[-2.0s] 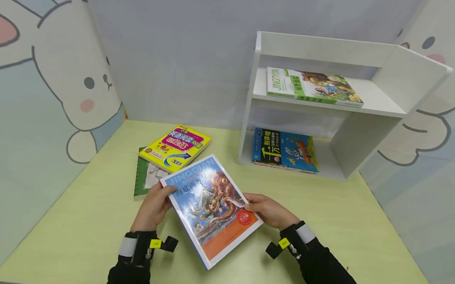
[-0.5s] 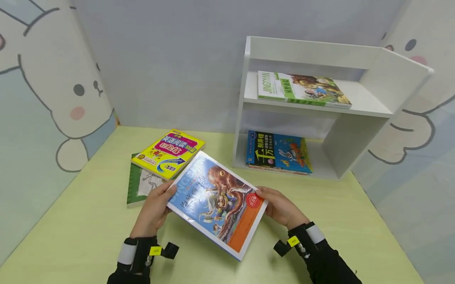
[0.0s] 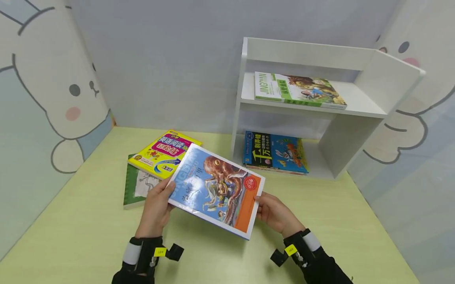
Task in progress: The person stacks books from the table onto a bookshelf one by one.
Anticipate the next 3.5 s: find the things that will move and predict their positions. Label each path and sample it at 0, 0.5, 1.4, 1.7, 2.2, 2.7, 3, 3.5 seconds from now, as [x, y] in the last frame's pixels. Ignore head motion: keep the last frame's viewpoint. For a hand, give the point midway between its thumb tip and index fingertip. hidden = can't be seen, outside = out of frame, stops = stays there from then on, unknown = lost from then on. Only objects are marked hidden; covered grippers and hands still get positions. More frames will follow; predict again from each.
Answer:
blue and orange octopus book: [216, 189] [222, 185] [234, 186] [241, 182] [253, 175] [270, 166] [281, 154] hidden
left hand: [179, 176] [185, 179] [197, 181] [203, 179] [218, 177] [232, 172] [241, 162] unknown
right hand: [254, 193] [256, 202] [275, 196] [278, 195] [292, 189] [314, 182] [328, 172] unknown

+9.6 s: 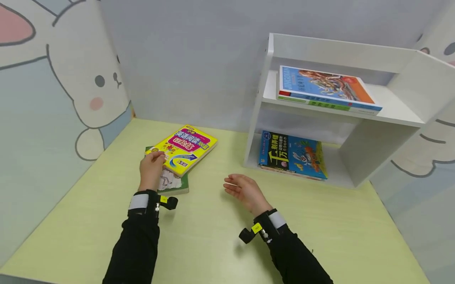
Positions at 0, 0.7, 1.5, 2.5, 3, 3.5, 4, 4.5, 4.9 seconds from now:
yellow book: [183, 148] [184, 149] [186, 152] [195, 167] [199, 177] [206, 178] [209, 180] [217, 187] [221, 185]
left hand: [167, 153] [158, 151] [165, 165] [179, 189] [183, 201] [187, 200] [194, 201] [215, 219] [225, 218]
right hand: [234, 176] [210, 180] [206, 178] [217, 191] [224, 202] [233, 199] [234, 196] [245, 190] [237, 194]

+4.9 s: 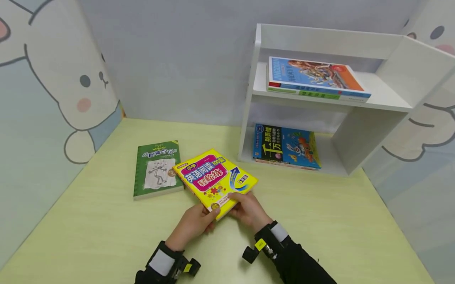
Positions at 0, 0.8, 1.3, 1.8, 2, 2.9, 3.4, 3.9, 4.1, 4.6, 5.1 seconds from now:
yellow book: [215, 181] [221, 182] [234, 188] [238, 195] [242, 198] [271, 196] [287, 186] [290, 164] [289, 163] [288, 157] [287, 151]
left hand: [221, 213] [203, 186] [196, 184] [204, 187] [208, 190] [237, 188] [258, 182] [265, 163] [263, 163] [266, 166] [265, 162]
right hand: [233, 189] [245, 194] [259, 199] [268, 205] [271, 209] [302, 204] [325, 186] [324, 170] [316, 170] [316, 171] [314, 167]

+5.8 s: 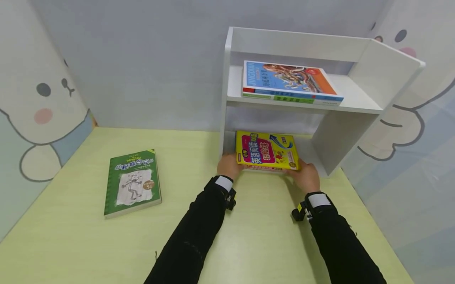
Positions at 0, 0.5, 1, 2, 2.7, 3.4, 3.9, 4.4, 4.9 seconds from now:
left hand: [246, 162] [245, 160] [246, 159] [247, 164] [239, 176] [166, 193] [102, 208] [106, 204] [116, 204]
right hand: [293, 164] [295, 162] [295, 162] [295, 167] [268, 177] [220, 186] [192, 191] [172, 194] [165, 194]

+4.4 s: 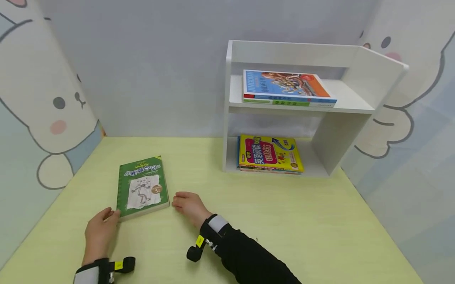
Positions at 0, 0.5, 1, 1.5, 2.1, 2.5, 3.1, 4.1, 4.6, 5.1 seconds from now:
green book: [143, 185] [142, 185] [152, 185] [178, 184] [189, 186] [191, 187] [199, 198] [203, 206] [207, 214] [208, 218]
left hand: [117, 207] [126, 207] [138, 206] [165, 206] [178, 212] [180, 213] [187, 224] [188, 227] [193, 238] [197, 242]
right hand: [180, 196] [173, 197] [182, 198] [207, 199] [218, 202] [221, 203] [232, 214] [229, 213] [231, 222] [233, 223]

